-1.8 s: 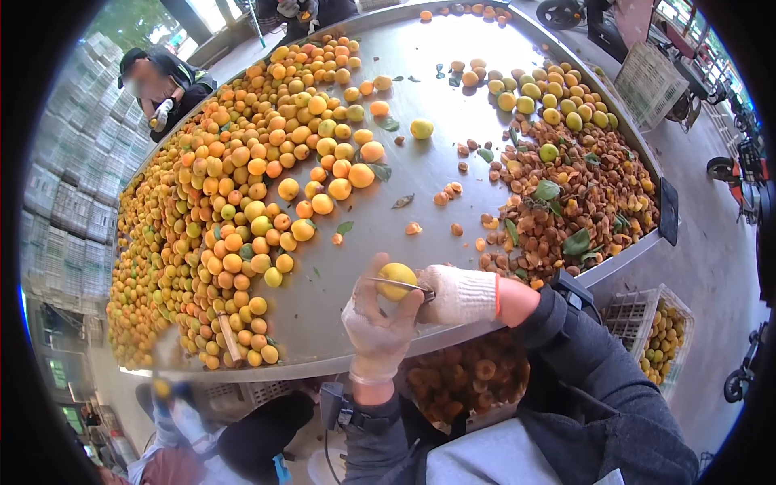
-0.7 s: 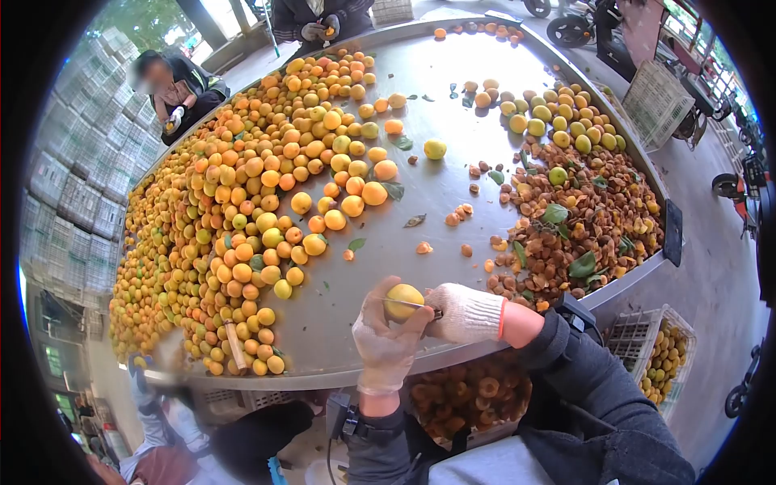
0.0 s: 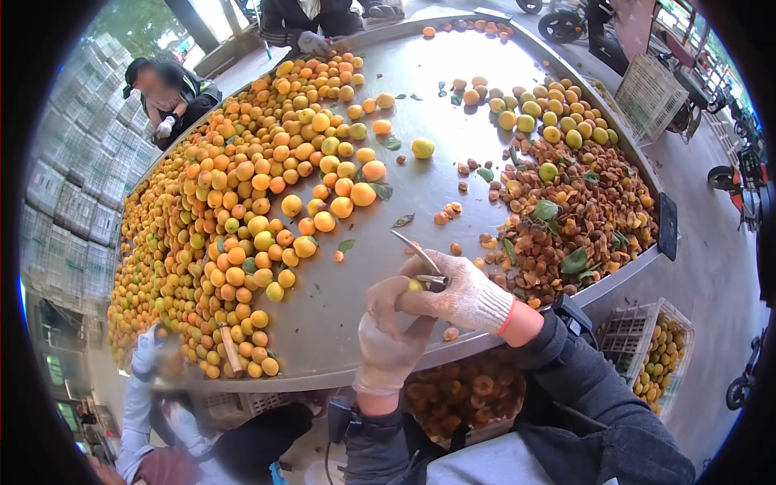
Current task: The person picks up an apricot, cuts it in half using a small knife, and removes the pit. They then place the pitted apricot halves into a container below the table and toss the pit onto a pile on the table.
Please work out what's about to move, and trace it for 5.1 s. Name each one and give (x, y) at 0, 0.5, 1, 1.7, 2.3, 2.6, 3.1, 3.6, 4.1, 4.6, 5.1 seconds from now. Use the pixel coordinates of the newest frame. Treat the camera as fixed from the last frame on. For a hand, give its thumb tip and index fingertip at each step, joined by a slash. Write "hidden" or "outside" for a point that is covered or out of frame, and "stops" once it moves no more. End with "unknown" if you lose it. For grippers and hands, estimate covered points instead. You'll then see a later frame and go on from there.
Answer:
small curved knife with red handle: (434, 272) (443, 270) (446, 277) (421, 313) (422, 313) (491, 232) (603, 195) (611, 187) (542, 225) (520, 236) (492, 229)
large yellow apricot: (413, 289) (413, 294) (367, 294) (365, 304) (365, 311) (372, 300) (526, 206) (506, 198) (469, 278) (457, 292) (443, 309)
left hand: (428, 306)/(405, 279) (428, 307)/(416, 280) (367, 304)/(364, 274) (351, 310)/(367, 284) (383, 314)/(372, 278) (348, 308)/(369, 270) (471, 286)/(466, 256) (483, 197)/(479, 192) (424, 264)/(440, 265) (429, 281)/(445, 278) (410, 285)/(436, 289)
right hand: (406, 301)/(408, 277) (418, 302)/(411, 276) (423, 295)/(417, 283) (420, 315)/(407, 309) (422, 338)/(412, 341) (459, 256)/(447, 250) (586, 177)/(574, 163) (590, 170)/(584, 159) (503, 209)/(501, 197) (471, 236)/(470, 225) (465, 219)/(463, 211)

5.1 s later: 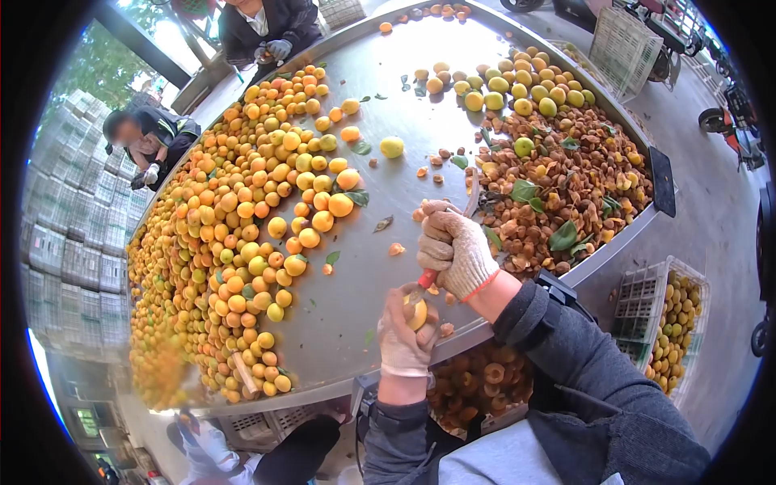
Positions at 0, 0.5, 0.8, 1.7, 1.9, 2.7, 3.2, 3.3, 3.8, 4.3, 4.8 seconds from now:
small curved knife with red handle: (462, 221) (481, 215) (494, 213) (446, 234) (434, 265) (411, 286) (426, 258) (437, 245) (434, 250) (422, 274) (406, 294)
large yellow apricot: (415, 313) (416, 302) (420, 298) hidden hidden (382, 300) (390, 319) (422, 346) hidden hidden hidden
small yellow-orange apricot: (284, 297) (284, 297) (284, 297) (284, 297) (284, 297) (284, 297) (284, 297) (284, 297) (283, 296) (327, 287) (365, 291)
left hand: (390, 289)/(417, 289) (390, 283)/(415, 277) (399, 285)/(415, 276) (429, 294)/(417, 281) (367, 292)/(364, 282) (348, 289)/(370, 272) (362, 303)/(376, 283) (403, 323)/(414, 300) (286, 299)/(274, 291) (330, 298)/(317, 271) (360, 306)/(345, 277)
right hand: (432, 215)/(429, 208) (446, 210)/(442, 198) (457, 207)/(453, 192) (403, 252)/(392, 243) (398, 271)/(385, 260) (404, 289)/(401, 277) (411, 264)/(410, 258) (415, 261)/(418, 254) (417, 258)/(415, 252) (406, 286)/(404, 275) (398, 305)/(394, 292)

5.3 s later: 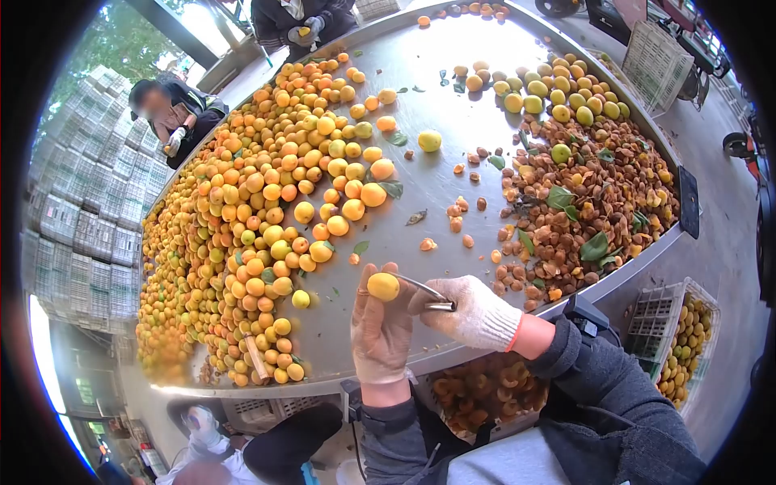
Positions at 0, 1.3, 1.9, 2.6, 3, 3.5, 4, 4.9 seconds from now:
small curved knife with red handle: (436, 297) (431, 308) (455, 272) (442, 296) (520, 234) (510, 254) (486, 234) (472, 233)
small yellow-orange apricot: (383, 286) (416, 299) (431, 296) (434, 305) (436, 309) (454, 310) (402, 290) (506, 391)
left hand: (370, 301)/(370, 267) (431, 306)/(409, 278) (440, 296)/(418, 272) (398, 296)/(433, 270) (407, 291)/(442, 286) (435, 289)/(455, 287) (390, 280)/(399, 267) (423, 345)/(421, 324)
right hand: (425, 319)/(414, 310) (431, 331)/(427, 332) (436, 297)/(435, 281) (423, 303)/(410, 296) (480, 229)/(470, 211) (458, 258)/(447, 239) (455, 230)/(448, 217) (456, 250)/(450, 220)

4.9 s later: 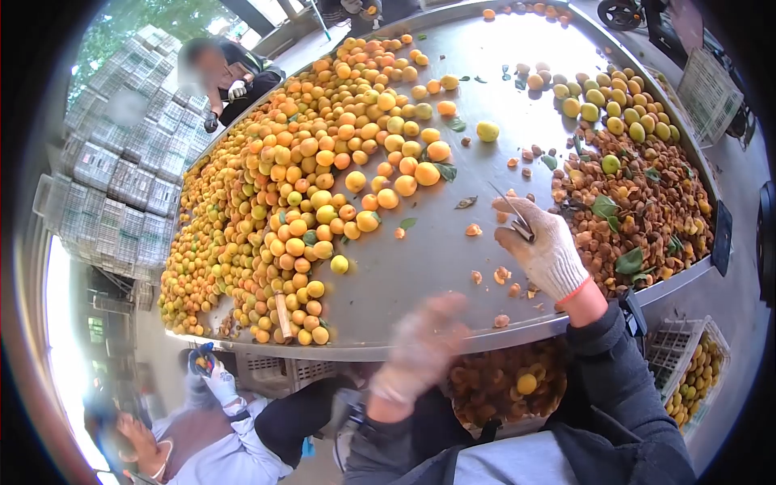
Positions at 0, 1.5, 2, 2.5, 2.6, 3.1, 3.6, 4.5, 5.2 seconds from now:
small curved knife with red handle: (521, 223) (469, 292) (471, 295) (521, 246) (502, 262) (538, 235) (547, 228) (565, 219) (571, 218)
yellow-green apricot: (339, 264) (446, 277) (450, 278) (455, 271) (472, 274) (501, 257) (460, 288) (484, 293) (452, 275)
left hand: (457, 324)/(458, 304) (466, 293)/(441, 253) (470, 287)/(445, 254) (471, 279)/(448, 249) (483, 285)/(465, 255) (450, 336)/(478, 325) (442, 275)/(469, 268) (473, 268)/(491, 273) (460, 264)/(457, 249)
right hand: (504, 237)/(502, 207) (462, 303)/(452, 285) (467, 304)/(458, 301) (489, 271)/(482, 257) (480, 272)/(481, 249) (509, 253)/(498, 242) (514, 228)/(502, 214) (534, 207)/(532, 193) (546, 200)/(548, 185)

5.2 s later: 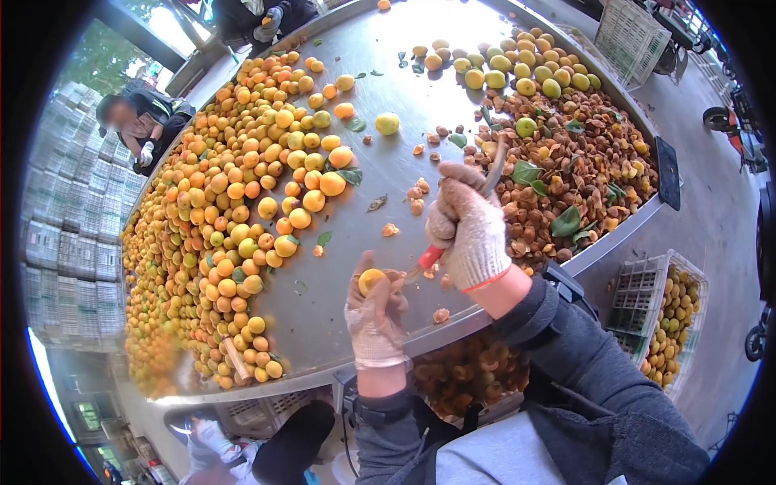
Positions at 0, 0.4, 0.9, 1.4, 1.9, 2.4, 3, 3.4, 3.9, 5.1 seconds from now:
small curved knife with red handle: (480, 196) (514, 186) (499, 187) (405, 277) (398, 298) (397, 302) (394, 307) (391, 305) (395, 294) (453, 211)
yellow-green apricot: (372, 284) (386, 323) hidden hidden hidden hidden hidden hidden hidden hidden
large orange apricot: (285, 245) (285, 245) (281, 241) (331, 274) (344, 279) (351, 293) (346, 297) (356, 299) (364, 285) (423, 222)
left hand: (374, 273)/(371, 256) (417, 328)/(403, 303) (290, 252)/(283, 236) (313, 284)/(319, 252) (338, 303)/(325, 251) (363, 318)/(336, 252) (356, 317)/(321, 255) (373, 312)/(326, 254) (388, 289)/(352, 263) (357, 325)/(344, 281)
right hand: (447, 184)/(445, 168) (481, 168)/(477, 150) (469, 175)/(456, 167) (393, 287)/(381, 278) (396, 309)/(375, 295) (397, 315)/(381, 305) (389, 318)/(383, 312) (390, 323)/(384, 318) (393, 304)/(385, 292) (429, 207)/(403, 212)

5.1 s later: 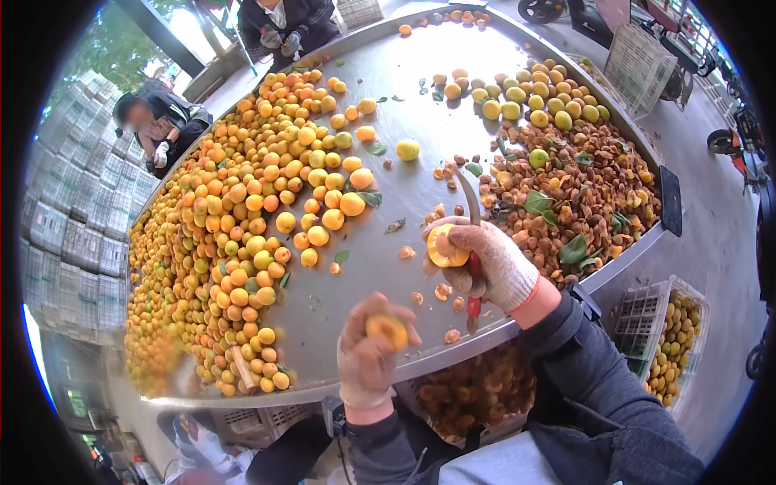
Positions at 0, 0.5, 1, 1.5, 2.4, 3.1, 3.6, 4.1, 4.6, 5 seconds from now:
small curved knife with red handle: (474, 236) (431, 276) (511, 231) (485, 227) (445, 249) (518, 206) (540, 199) (569, 196) (592, 192) (588, 181)
large orange apricot: (446, 245) (399, 298) (435, 312) (426, 316) (388, 294) hidden hidden hidden hidden hidden
left hand: (379, 339)/(368, 297) (381, 295)/(402, 278) (410, 290)/(435, 285) (396, 286)/(422, 283) (400, 291)/(379, 271) (413, 323)/(410, 305) (474, 390)/(474, 387) (474, 373)/(468, 366) (503, 366)/(505, 362) (494, 311)/(460, 277)
right hand: (453, 232)/(428, 235) (407, 277)/(395, 268) (466, 231)/(456, 217) (451, 224)/(445, 210) (420, 251)/(414, 242) (484, 214)/(478, 204) (518, 205)/(508, 197) (553, 196)/(546, 190) (576, 187)/(562, 182) (569, 171)/(554, 162)

